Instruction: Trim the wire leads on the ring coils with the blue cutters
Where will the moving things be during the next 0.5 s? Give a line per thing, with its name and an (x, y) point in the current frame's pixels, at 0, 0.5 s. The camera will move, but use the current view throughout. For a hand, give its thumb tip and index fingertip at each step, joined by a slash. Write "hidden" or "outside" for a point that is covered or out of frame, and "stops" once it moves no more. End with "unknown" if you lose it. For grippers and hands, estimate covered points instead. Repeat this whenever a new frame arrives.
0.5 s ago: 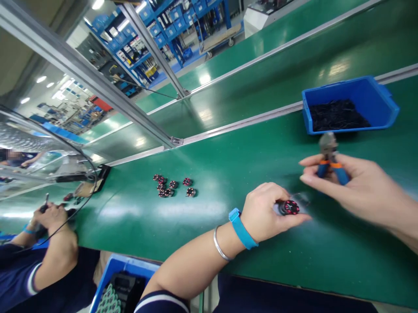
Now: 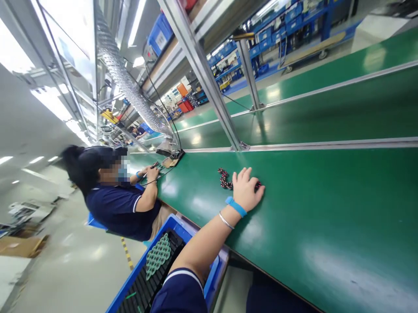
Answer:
left hand: (261, 189)/(258, 186) (228, 169)/(227, 169)

